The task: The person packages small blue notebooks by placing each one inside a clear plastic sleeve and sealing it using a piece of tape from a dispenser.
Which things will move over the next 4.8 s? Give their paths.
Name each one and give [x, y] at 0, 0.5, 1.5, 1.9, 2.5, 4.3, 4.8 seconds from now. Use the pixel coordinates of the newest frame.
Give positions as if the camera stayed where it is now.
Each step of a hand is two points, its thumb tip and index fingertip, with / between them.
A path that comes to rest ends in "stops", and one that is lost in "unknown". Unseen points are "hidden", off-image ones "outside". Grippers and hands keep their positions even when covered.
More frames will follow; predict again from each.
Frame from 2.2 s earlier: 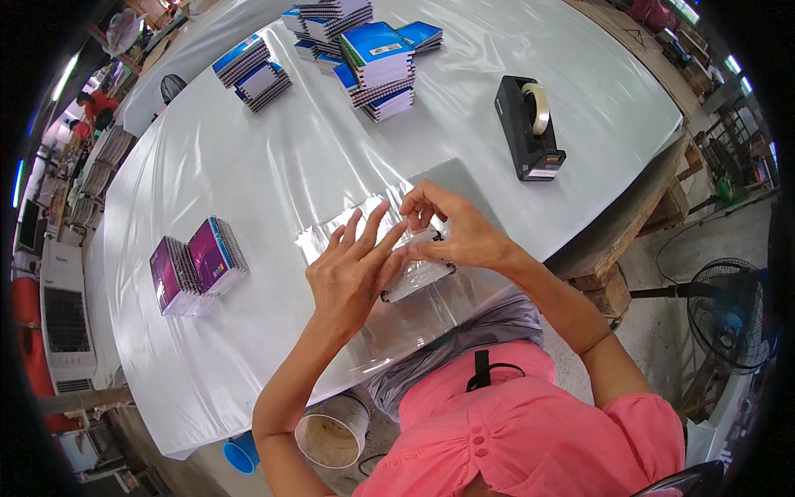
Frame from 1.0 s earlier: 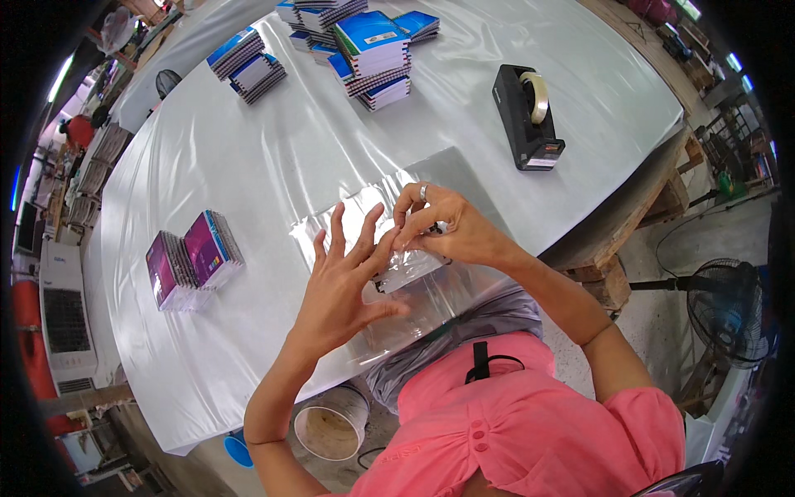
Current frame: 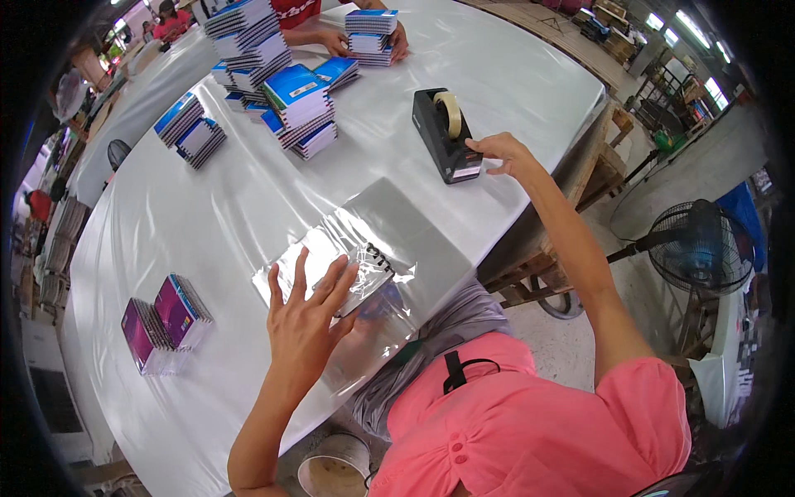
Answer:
wrapped bundle of spiral notebooks with purple cover: [358, 281] [358, 286] [366, 279] [362, 281] [365, 280] [160, 305] [160, 305]
clear plastic wrapping sheet: hidden hidden hidden hidden hidden [340, 293] [351, 280]
left hand: [349, 317]/[354, 266] [347, 319]/[351, 269] [354, 312]/[358, 262] [352, 314]/[355, 264] [352, 315]/[357, 265] [341, 343]/[307, 304] [383, 331]/[368, 292]
right hand: [466, 143]/[472, 150] [476, 178]/[488, 175] [379, 296]/[384, 303] [365, 285]/[384, 309] [375, 299]/[379, 308] [427, 248]/[435, 225] [427, 254]/[434, 230]

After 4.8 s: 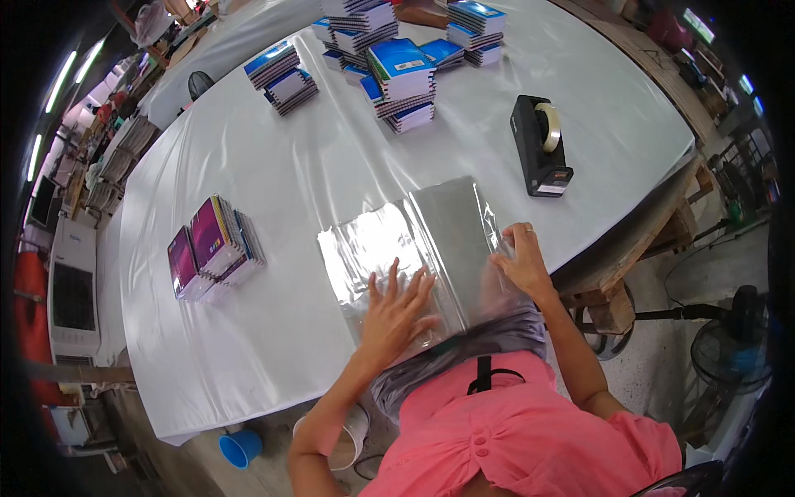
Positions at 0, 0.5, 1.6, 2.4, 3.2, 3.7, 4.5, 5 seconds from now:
bundle of spiral notebooks with blue cover: [401, 66] [401, 66] [380, 263] [403, 259] [418, 258] stops
clear plastic wrapping sheet: [420, 265] [424, 282] [424, 282] [424, 282] [424, 282] [424, 282] [429, 261] [420, 260]
left hand: [430, 319]/[427, 278] [414, 300]/[408, 255] [417, 288]/[355, 215] [387, 272]/[364, 242] [395, 267]/[385, 254] [373, 288]/[362, 265] [367, 297]/[361, 275] [410, 249]/[378, 226]
right hand: [493, 256]/[506, 236] [425, 73]/[436, 89] [408, 276]/[365, 236] [411, 264]/[416, 210] [442, 253]/[444, 247] [496, 237]/[509, 228] [511, 245]/[517, 239] [426, 289]/[428, 281]

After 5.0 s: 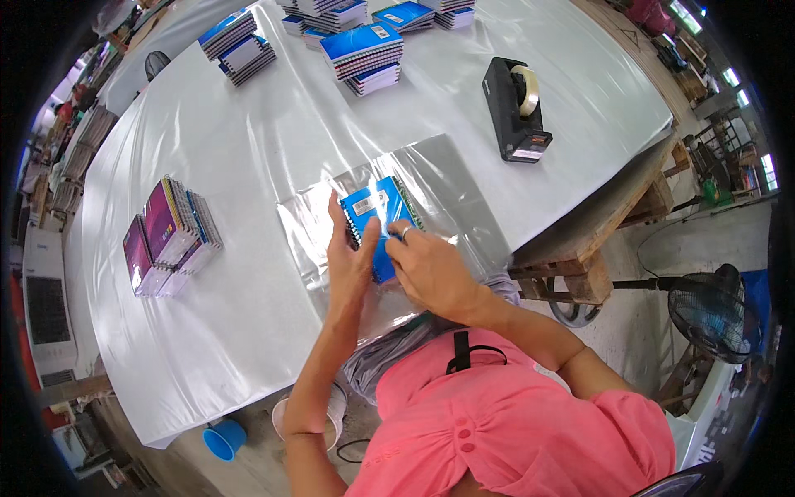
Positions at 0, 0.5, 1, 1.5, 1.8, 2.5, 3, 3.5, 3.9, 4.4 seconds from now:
clear plastic wrapping sheet: [388, 236] [377, 241] [371, 251] [369, 261] [366, 264] [366, 251] [368, 252] [363, 231] [373, 218] [374, 210]
left hand: [374, 220]/[338, 197] [366, 225]/[336, 199] [344, 259]/[314, 222] [347, 293]/[334, 262] [355, 319]/[292, 297] [389, 336]/[363, 306] [333, 287]/[304, 239] [343, 241]/[397, 185] [360, 264]/[401, 228] [367, 246]/[394, 226]
right hand: [394, 263]/[395, 254] [421, 240]/[408, 235] [416, 251]/[399, 252] [414, 254]/[400, 253] [395, 261]/[393, 256] [372, 272]/[377, 258] [376, 276]/[381, 261] [386, 270]/[393, 273] [388, 278]/[390, 275] [426, 245]/[404, 239]

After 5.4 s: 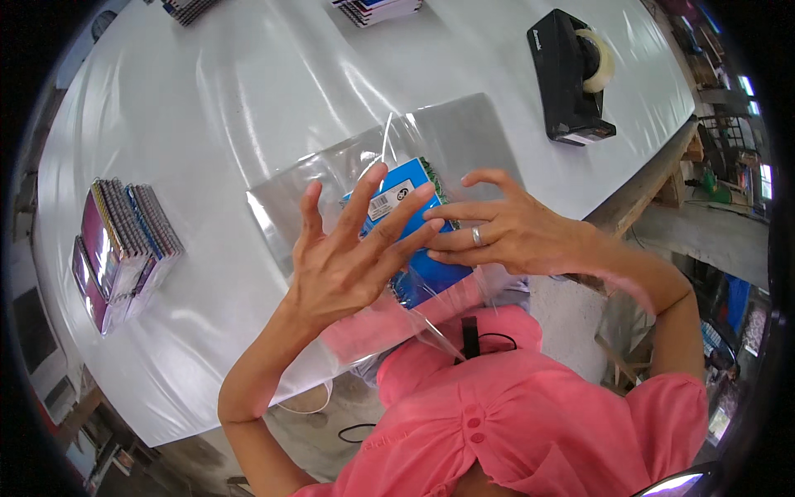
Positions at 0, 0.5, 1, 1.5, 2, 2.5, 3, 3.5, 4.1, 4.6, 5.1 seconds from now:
bundle of spiral notebooks with blue cover: [416, 234] [420, 229] [410, 214] [406, 211] [400, 212] [409, 220] [398, 204] [409, 255] [441, 298] [420, 288] [410, 273]
clear plastic wrapping sheet: [416, 239] [421, 235] [411, 221] [407, 217] [401, 217] [410, 226] [399, 211] [415, 266] [445, 309] [428, 303] [417, 289]
left hand: [402, 248]/[434, 216] [393, 221]/[439, 167] [384, 207]/[425, 106] [380, 211]/[419, 101] [380, 213]/[409, 100] [382, 218]/[417, 101] [355, 205]/[328, 188] [388, 306]/[297, 232] [338, 278]/[314, 192] [312, 266]/[284, 181] [347, 333]/[299, 286]
right hand: [481, 249]/[438, 257] [476, 238]/[436, 248] [588, 116]/[587, 104] [602, 101]/[582, 100] [499, 190]/[508, 193] [414, 236]/[432, 210] [413, 231]/[430, 179] [436, 290]/[448, 191] [527, 249]/[549, 263] [512, 226]/[524, 238] [491, 262]/[489, 216]

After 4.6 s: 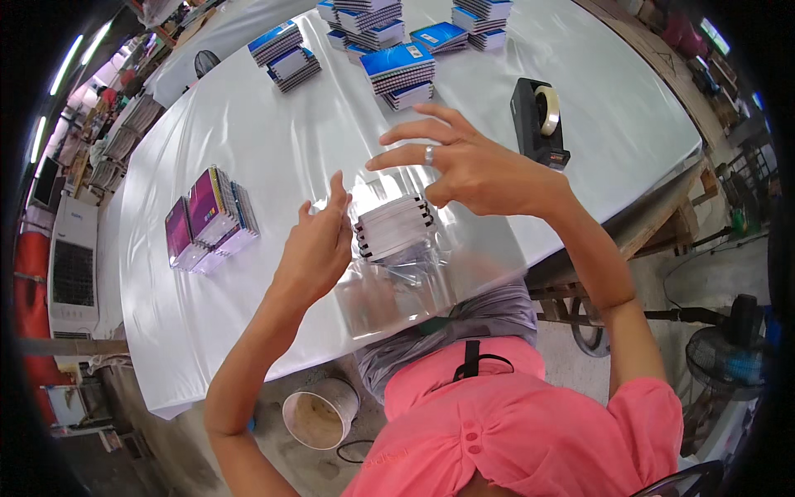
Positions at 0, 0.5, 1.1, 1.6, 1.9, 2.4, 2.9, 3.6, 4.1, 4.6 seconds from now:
left hand: [339, 216]/[334, 171] [352, 276]/[330, 238] [382, 261]/[383, 230] [385, 232]/[376, 190] [380, 224]/[388, 202] [382, 230]/[399, 207] [377, 272]/[397, 211] [372, 257]/[394, 208] [378, 254]/[396, 208] [387, 253]/[400, 206]
right hand: [443, 190]/[454, 199] [450, 234]/[440, 197] [414, 253]/[408, 230] [408, 227]/[408, 213] [408, 212]/[404, 193] [418, 232]/[402, 213] [438, 236]/[421, 215] [572, 150]/[565, 152] [490, 189]/[489, 199] [419, 238]/[426, 257]

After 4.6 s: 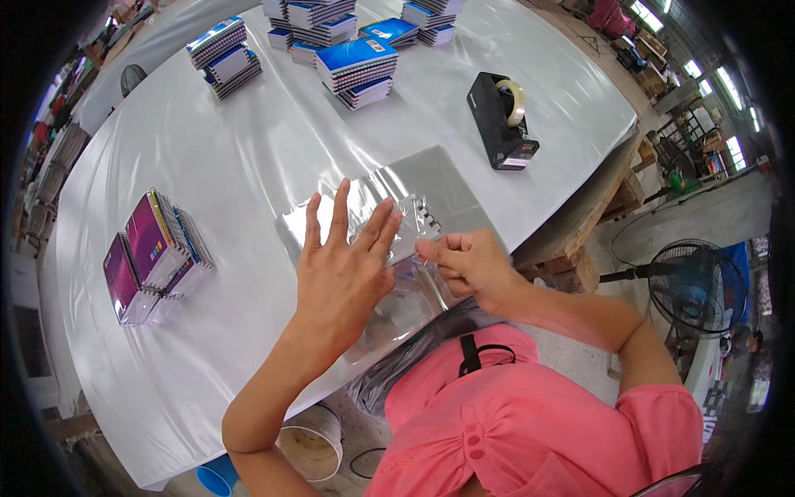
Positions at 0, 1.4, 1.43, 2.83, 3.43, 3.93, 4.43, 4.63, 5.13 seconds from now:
bundle of spiral notebooks with blue cover: [402, 237] [378, 231] [380, 230] [380, 241] stops
clear plastic wrapping sheet: [404, 244] [383, 242] [384, 241] [384, 247] [380, 247] [385, 242] [385, 239] stops
left hand: [382, 267]/[393, 212] [284, 239]/[245, 207] [298, 232]/[246, 197] [369, 280]/[360, 236] [363, 287]/[363, 241] [372, 264]/[370, 233] [372, 258]/[368, 233] [375, 257]/[366, 228] [373, 248]/[363, 208]
right hand: [420, 245]/[427, 265] [408, 255]/[380, 189] [414, 256]/[383, 186] [421, 226]/[418, 199] [369, 155]/[372, 148] [422, 253]/[403, 219] [408, 239]/[401, 223] [400, 234]/[397, 223] [393, 231]/[390, 218]

